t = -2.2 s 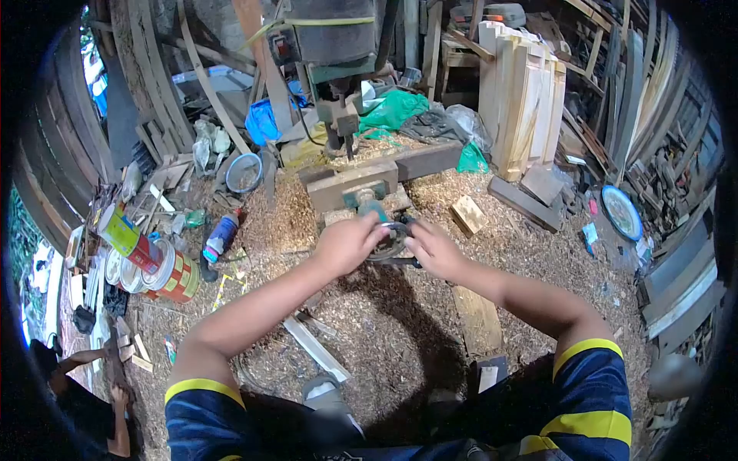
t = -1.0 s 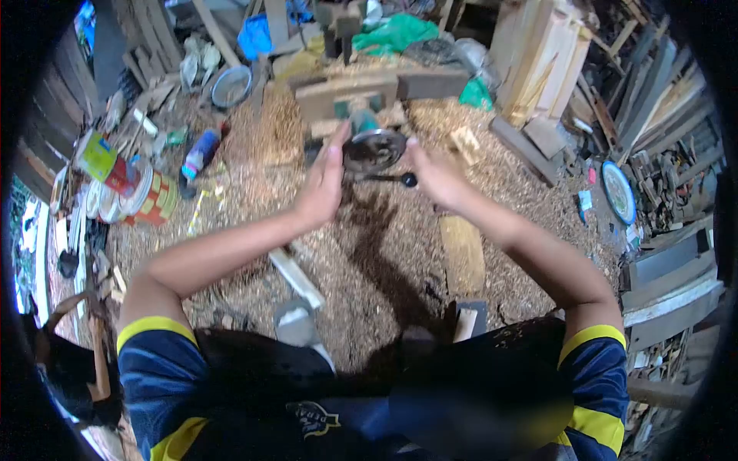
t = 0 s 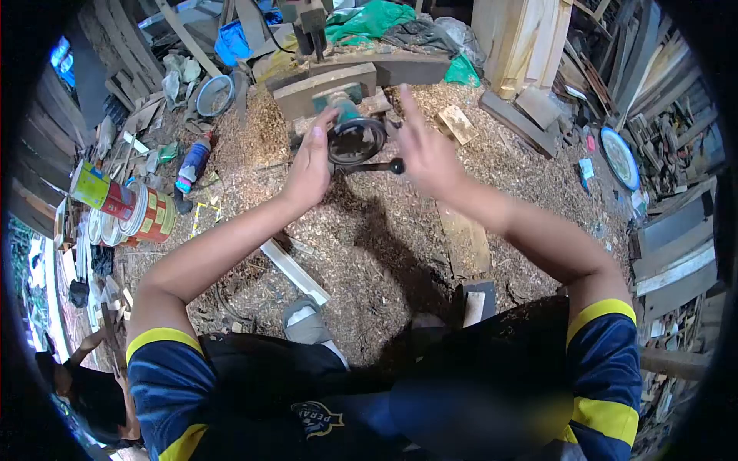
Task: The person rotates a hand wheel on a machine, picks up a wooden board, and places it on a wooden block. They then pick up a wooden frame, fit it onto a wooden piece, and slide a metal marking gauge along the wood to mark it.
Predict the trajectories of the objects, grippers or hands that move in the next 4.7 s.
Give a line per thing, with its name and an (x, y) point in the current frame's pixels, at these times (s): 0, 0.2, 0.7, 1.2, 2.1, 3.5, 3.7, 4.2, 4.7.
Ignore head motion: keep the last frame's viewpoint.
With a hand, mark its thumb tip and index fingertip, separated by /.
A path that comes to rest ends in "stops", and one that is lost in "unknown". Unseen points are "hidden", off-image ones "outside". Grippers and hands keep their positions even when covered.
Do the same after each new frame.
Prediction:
dark slotted wooden board: (386, 67) (386, 67) (387, 66) (409, 69) (497, 174) (501, 226) (502, 221) (485, 242) (488, 247)
left hand: (316, 126)/(338, 111) (344, 118)/(360, 109) (379, 119)/(374, 114) (382, 128)/(371, 116) (388, 124)/(374, 115) (388, 123)/(374, 115) (388, 123)/(374, 114) (388, 121)/(376, 111) (440, 255)/(454, 228)
right hand: (384, 133)/(396, 93) (422, 115)/(433, 100) (388, 71)/(383, 51) (412, 66)/(399, 52) (514, 184)/(504, 164) (513, 240)/(507, 218) (518, 235)/(513, 213) (503, 253)/(491, 227) (503, 265)/(500, 245)

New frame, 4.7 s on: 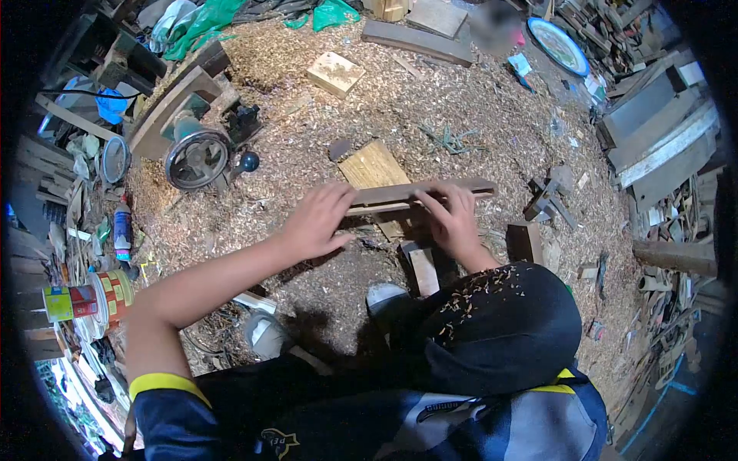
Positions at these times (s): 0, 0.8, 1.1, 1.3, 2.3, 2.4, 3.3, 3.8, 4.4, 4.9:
dark slotted wooden board: (413, 196) (424, 192) (422, 191) (416, 185) (424, 184) (427, 185) (411, 171) (412, 176) (408, 169) (408, 172)
small pale wood slat: (424, 271) (428, 216) (405, 188) (389, 198) (384, 191) (386, 189) (411, 231) stops
left hand: (351, 230)/(355, 194) (366, 212)/(371, 190) (363, 208)/(366, 190) (364, 208)/(365, 191) (363, 208)/(364, 191) (364, 207)/(364, 190) (371, 194)/(352, 160) (369, 201)/(360, 162) (358, 182)/(361, 165) (350, 193)/(359, 167)
right hand: (434, 214)/(416, 194) (445, 219)/(448, 199) (433, 199)/(425, 181) (415, 207)/(408, 191) (408, 201)/(395, 183) (400, 193)/(391, 177) (425, 190)/(422, 148) (433, 193)/(419, 153) (438, 176)/(432, 157) (443, 179)/(447, 147)

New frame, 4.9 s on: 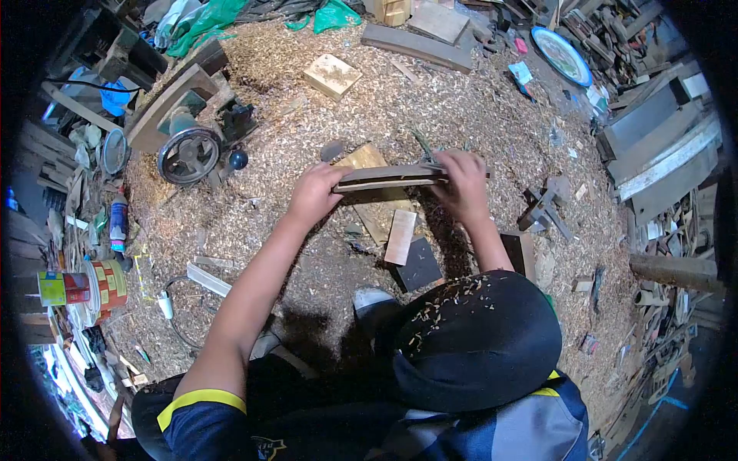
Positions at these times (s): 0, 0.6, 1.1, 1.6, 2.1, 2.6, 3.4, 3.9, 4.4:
dark slotted wooden board: (398, 176) (411, 176) (403, 171) (397, 171) (393, 165) (393, 151) (420, 37) (406, 37) (408, 72)
left hand: (339, 195)/(349, 170) (341, 194)/(353, 168) (335, 185)/(337, 161) (322, 188)/(328, 168) (338, 181)/(329, 160) (355, 152)/(327, 118) (387, 134)/(367, 116) stops
right hand: (434, 185)/(438, 153) (471, 188)/(499, 165) (466, 180)/(478, 163) (464, 183)/(474, 168) (419, 182)/(425, 159) (433, 176)/(432, 153) (439, 55)/(435, 37) (419, 48)/(415, 34) (422, 81)/(425, 72)

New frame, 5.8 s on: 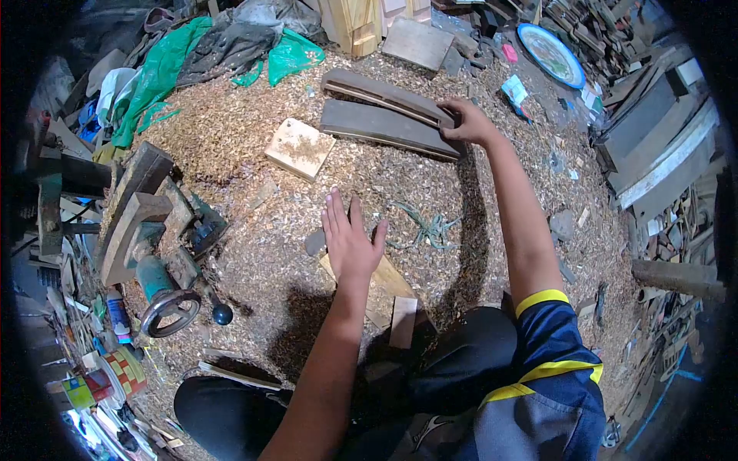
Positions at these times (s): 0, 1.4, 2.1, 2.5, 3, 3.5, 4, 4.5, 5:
dark slotted wooden board: (390, 128) (390, 128) (390, 128) (390, 128) (390, 128) (390, 128) (388, 126) (398, 93) (393, 80)
dark slotted wooden board: (389, 97) (397, 87) (395, 87) (384, 78) (384, 87) (382, 93) stops
right hand: (442, 131)/(438, 105) (453, 97)/(447, 100) (445, 100)/(447, 96) (453, 91)/(441, 70) (422, 92)/(423, 74) (414, 110)/(417, 91) (393, 111)/(406, 86) (408, 118)/(399, 77) (404, 95)/(393, 67)

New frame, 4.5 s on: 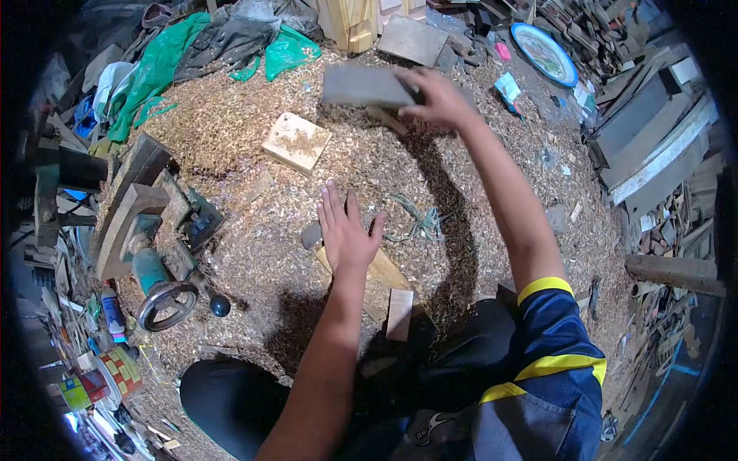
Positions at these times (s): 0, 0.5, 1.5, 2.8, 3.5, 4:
dark slotted wooden board: (394, 88) (389, 76) (391, 75) (357, 76) (360, 72) (389, 93)
right hand: (404, 113)/(395, 72) (399, 91)/(389, 63) (399, 96)/(389, 67) (373, 84)/(363, 63) (374, 84)/(366, 63) (405, 206)/(409, 188)

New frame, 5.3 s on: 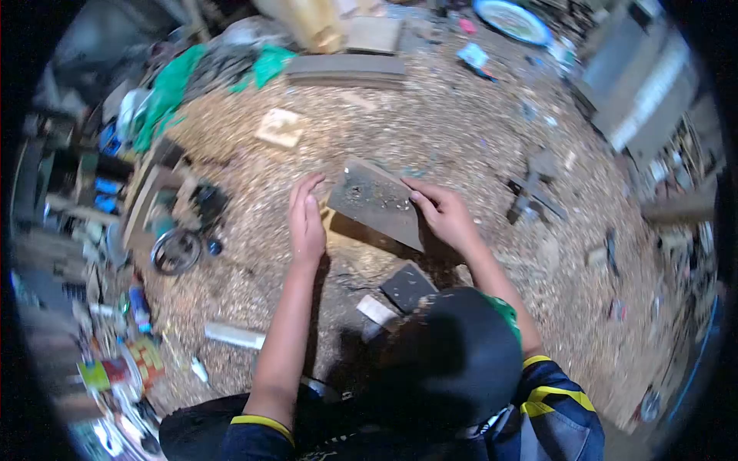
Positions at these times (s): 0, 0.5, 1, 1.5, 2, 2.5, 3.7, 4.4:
solid dark wooden board: (394, 212) (333, 212) (324, 216) (322, 206) (332, 214) (332, 220) (324, 212) (324, 222)
left hand: (312, 192)/(322, 178) (301, 244)/(285, 222) (299, 232)/(289, 207) (301, 224)/(284, 201) (302, 229)/(277, 201) (287, 230)/(265, 210) (294, 235)/(275, 219) (291, 232)/(272, 214)
right hand: (411, 196)/(405, 179) (367, 238)/(338, 199) (364, 225)/(350, 199) (386, 202)/(361, 179) (380, 208)/(376, 158) (393, 204)/(391, 177) (381, 205)/(379, 175) (387, 229)/(383, 208)

